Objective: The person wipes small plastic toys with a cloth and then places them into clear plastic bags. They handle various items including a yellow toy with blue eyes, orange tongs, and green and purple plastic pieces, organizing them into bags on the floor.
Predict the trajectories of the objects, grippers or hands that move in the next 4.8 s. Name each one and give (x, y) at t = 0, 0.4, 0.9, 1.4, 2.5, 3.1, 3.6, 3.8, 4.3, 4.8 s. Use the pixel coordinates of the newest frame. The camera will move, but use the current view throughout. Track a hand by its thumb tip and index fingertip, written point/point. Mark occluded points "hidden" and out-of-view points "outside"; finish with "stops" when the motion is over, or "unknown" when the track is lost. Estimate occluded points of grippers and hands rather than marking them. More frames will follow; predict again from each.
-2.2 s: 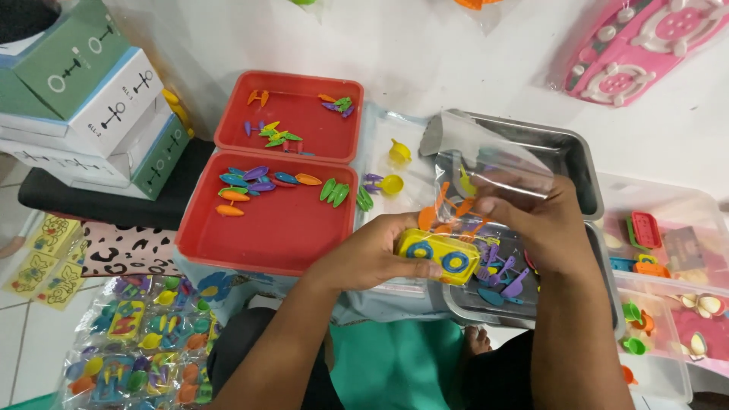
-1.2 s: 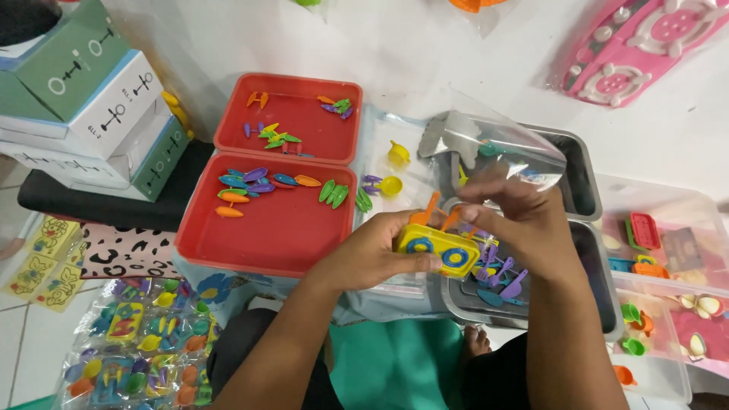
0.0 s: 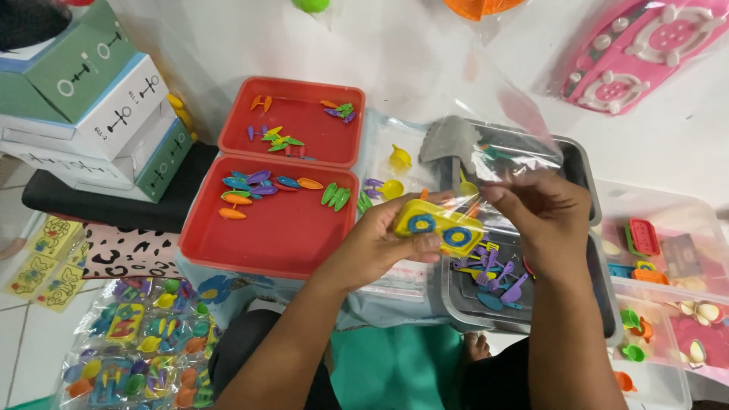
clear plastic zip bag: (484, 159) (446, 171) (387, 208) (381, 215) (376, 213) (387, 232) (382, 223) (387, 220) (399, 213) (414, 223)
yellow toy stove with blue rings: (440, 229) (439, 240) (402, 278) (387, 274) (381, 268) (381, 280) (383, 279) (382, 272) (401, 267) (409, 265)
green toy vegetable pair: (364, 204) (364, 204) hidden hidden hidden hidden (481, 155) (484, 180) (489, 234) (484, 230)
left hand: (435, 243)/(442, 212) (440, 245)/(445, 190) (383, 183)/(386, 154) (381, 183)/(391, 169) (378, 178)/(389, 170) (391, 212)/(408, 201) (386, 188)/(397, 174) (389, 194)/(396, 174) (389, 188)/(396, 175) (410, 194)/(415, 186)
right hand: (485, 199)/(490, 187) (469, 207)/(461, 207) (422, 268)/(411, 254) (436, 198)/(433, 180) (412, 194)/(416, 183) (404, 236)/(401, 227) (498, 172)/(504, 151) (501, 165)/(518, 160) (525, 205)/(528, 201) (487, 240)/(491, 235)

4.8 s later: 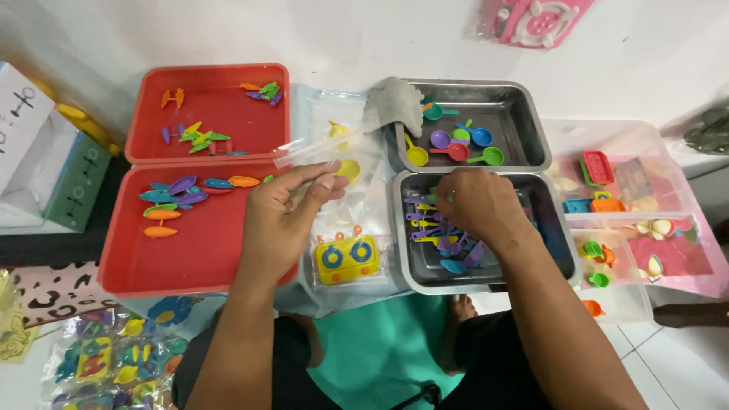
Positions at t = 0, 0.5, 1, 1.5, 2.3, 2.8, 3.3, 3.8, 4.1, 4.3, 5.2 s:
clear plastic zip bag: (344, 211) (331, 213) (318, 226) (336, 226) (349, 210) (360, 203) (379, 198) (399, 170) (410, 167) (418, 146) (420, 86)
yellow toy stove with blue rings: (346, 257) (337, 265) (323, 272) (329, 261) (337, 264) (336, 269) (343, 267) (353, 240) (368, 235) (371, 231) (365, 228)
green toy vegetable pair: (434, 197) (430, 193) (351, 169) (362, 171) (330, 195) (344, 184) (365, 179) (354, 194) (370, 182) (360, 203) (369, 189)
left hand: (331, 180)/(340, 169) (322, 179)/(336, 166) (322, 193)/(332, 177) (352, 220)/(365, 202) (349, 210)/(362, 212) (357, 224)/(366, 208) (362, 225)/(375, 212) (360, 229)/(373, 217) (366, 235)/(380, 219) (367, 230)/(382, 223) (367, 257)/(367, 231)
right hand: (440, 205)/(444, 200) (443, 198)/(445, 185) (393, 188)/(386, 162) (397, 188)/(398, 165) (364, 218)/(353, 171) (384, 199)/(382, 181) (382, 189)/(384, 160) (389, 196)/(382, 146) (412, 173)/(408, 158) (392, 195)/(384, 130) (394, 180)/(391, 170)

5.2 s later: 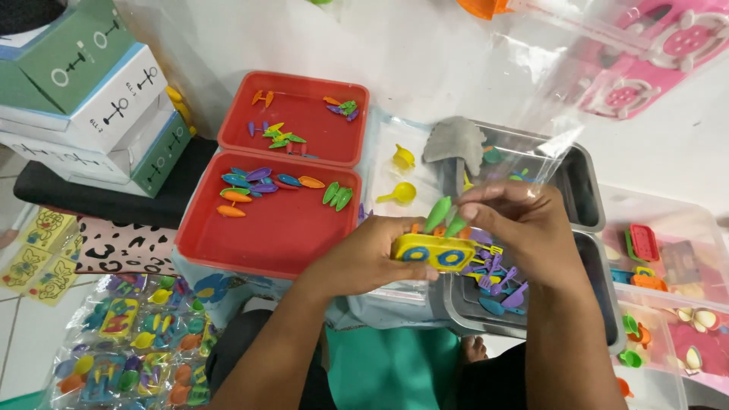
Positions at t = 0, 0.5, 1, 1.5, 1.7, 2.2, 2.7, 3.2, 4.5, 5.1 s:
clear plastic zip bag: (513, 137) (490, 134) (476, 145) (474, 142) (469, 130) (471, 136) (490, 165) (454, 136) (387, 213) (413, 217)
yellow toy stove with blue rings: (433, 253) (441, 250) (436, 246) (437, 243) (435, 238) (434, 239) (427, 238) (425, 227) (376, 264) (402, 269)
green toy vegetable pair: (447, 218) (446, 214) (440, 227) (434, 229) (431, 226) (424, 231) (417, 234) (410, 231) (362, 269) (386, 272)
purple toy vegetable pair: (362, 212) (362, 212) (362, 212) (362, 212) (362, 212) (362, 212) (362, 212) hidden hidden (444, 200)
left hand: (432, 280)/(433, 256) (440, 276)/(445, 249) (438, 270)/(443, 238) (443, 264)/(446, 234) (439, 251)/(440, 225) (440, 260)/(439, 235) (438, 261)/(437, 236) (436, 238)/(424, 201) (391, 192)/(401, 189) (422, 207)/(431, 206)
right hand: (466, 215)/(463, 205) (482, 202)/(478, 182) (470, 211)/(473, 193) (444, 224)/(459, 192) (450, 212)/(458, 174) (444, 224)/(450, 183) (438, 231)/(444, 191) (445, 211)/(441, 199) (393, 207)/(392, 197) (461, 194)/(459, 204)

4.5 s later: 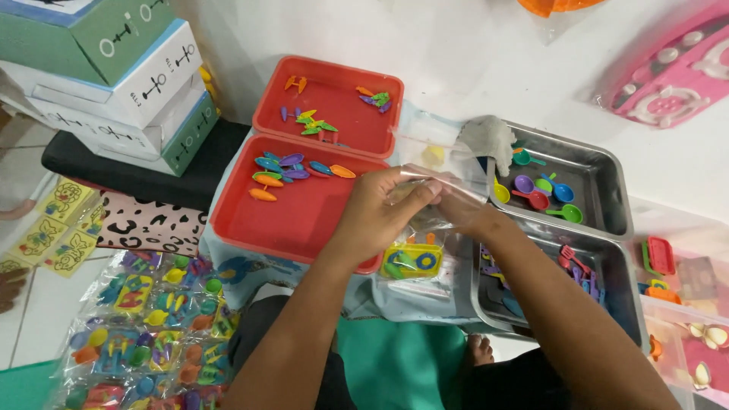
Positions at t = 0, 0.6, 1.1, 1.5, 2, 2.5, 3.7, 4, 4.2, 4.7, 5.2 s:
clear plastic zip bag: (427, 211) (453, 218) (466, 240) (472, 221) (487, 243) (447, 244) (468, 256) (472, 250) (458, 243) (454, 212) (549, 173)
yellow toy stove with blue rings: (412, 261) (438, 268) (462, 268) (463, 266) (480, 269) (437, 294) (450, 306) (453, 306) (457, 298) (455, 282) (477, 252)
green toy vegetable pair: (398, 264) (422, 269) (449, 270) (451, 267) (467, 271) (425, 300) (440, 309) (443, 309) (448, 302) (441, 282) (457, 250)
purple toy vegetable pair: hidden (488, 203) (489, 219) (526, 244) (527, 250) hidden (518, 226) (501, 242) (486, 229) (447, 272) (501, 233)
left hand: (434, 191)/(442, 189) (464, 208)/(470, 208) (494, 238)/(492, 219) (480, 212)/(483, 204) (501, 241)/(505, 233) (467, 213)/(473, 208) (489, 238)/(488, 226) (488, 233)/(489, 223) (484, 215)/(487, 210) (472, 220)/(470, 172) (483, 277)/(481, 248)
right hand: (420, 205)/(419, 196) (503, 198)/(501, 208) (494, 229)/(502, 203) (538, 232)/(531, 230) (545, 251)/(546, 238) (477, 296)/(472, 293) (527, 219)/(532, 220) (539, 225)/(536, 180) (464, 277)/(461, 232) (454, 269)/(452, 260) (521, 223)/(515, 220)

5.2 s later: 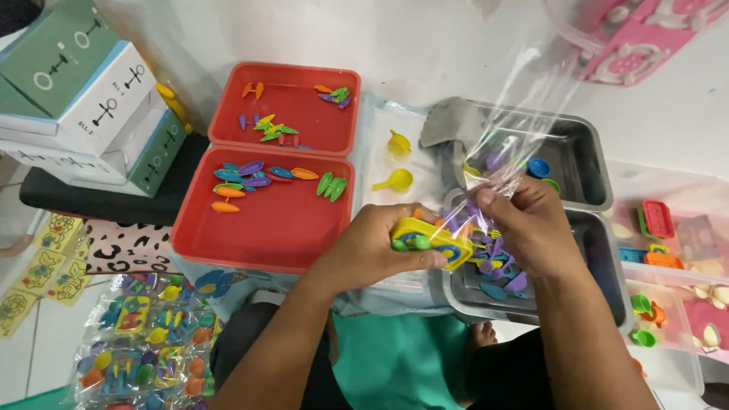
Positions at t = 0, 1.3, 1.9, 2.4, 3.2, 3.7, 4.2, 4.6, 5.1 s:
clear plastic zip bag: (501, 148) (453, 180) (445, 173) (389, 204) (347, 183) (302, 166) (339, 180) (384, 210) (373, 195)
yellow toy stove with blue rings: (432, 243) (429, 234) (433, 231) (391, 271) (353, 225) (335, 219) (347, 227) (376, 263) (377, 251)
green toy vegetable pair: (411, 243) (409, 230) (412, 228) (378, 273) (353, 242) (342, 235) (348, 244) (363, 273) (369, 263)
purple toy vegetable pair: (458, 219) (449, 225) (455, 232) (405, 267) (365, 218) (346, 207) (362, 217) (393, 269) (392, 248)
yellow toy frying pan: (400, 180) (400, 180) (400, 180) (400, 180) (401, 182) (426, 167) (444, 140) (494, 162) hidden
left hand: (437, 268)/(437, 237) (441, 248)/(430, 220) (441, 243)/(438, 214) (390, 180)/(387, 157) (332, 165)/(342, 153) (285, 148)/(295, 136) (326, 165)/(340, 151) (385, 193)/(401, 172) (364, 171)/(376, 161)
right hand: (484, 204)/(479, 201) (460, 220)/(463, 205) (472, 201)/(466, 193) (413, 272)/(405, 239) (413, 197)/(402, 175) (412, 189)/(429, 162) (433, 143)/(435, 142) (512, 127)/(482, 145) (429, 181)/(426, 173)

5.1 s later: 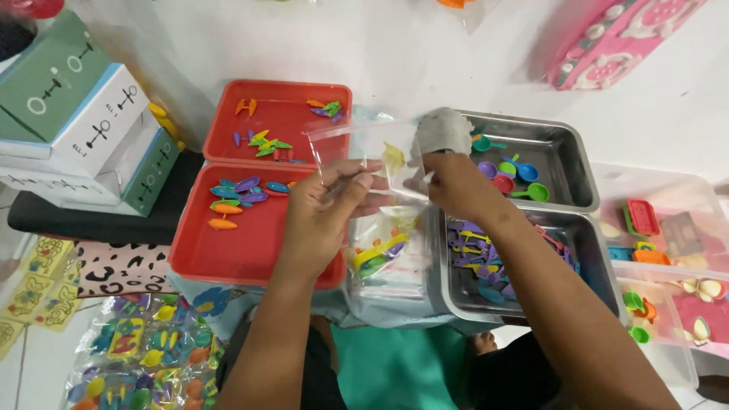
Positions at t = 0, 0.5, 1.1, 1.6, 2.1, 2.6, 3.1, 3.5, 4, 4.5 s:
clear plastic zip bag: (374, 199) (364, 198) (411, 198) (438, 219) (446, 230) (444, 235) (449, 235) (446, 231) (438, 234) (393, 229)
yellow toy stove with blue rings: (379, 253) (371, 250) (403, 258) hidden hidden hidden hidden hidden hidden (387, 272)
green toy vegetable pair: (372, 265) (362, 262) (393, 271) hidden hidden hidden hidden hidden hidden hidden
purple toy vegetable pair: (394, 249) (384, 250) (415, 255) hidden hidden hidden hidden hidden hidden hidden
yellow two-handled toy pot: (393, 157) (417, 127) (437, 188) (508, 175) (493, 193) (479, 211) (482, 211) (482, 205) (448, 220) (398, 219)
left hand: (364, 176)/(374, 166) (356, 168)/(369, 155) (434, 202)/(428, 171) (450, 219)/(457, 197) (462, 236)/(465, 208) (464, 242)/(463, 210) (450, 245)/(454, 218) (457, 248)/(459, 200) (459, 247)/(463, 207) (395, 185)/(412, 169)
right hand: (423, 184)/(420, 176) (426, 142)/(428, 139) (440, 207)/(458, 180) (521, 194)/(549, 183) (505, 203)/(523, 184) (487, 224)/(502, 206) (496, 212)/(506, 194) (491, 216)/(508, 206) (466, 230)/(468, 210) (400, 265)/(395, 238)

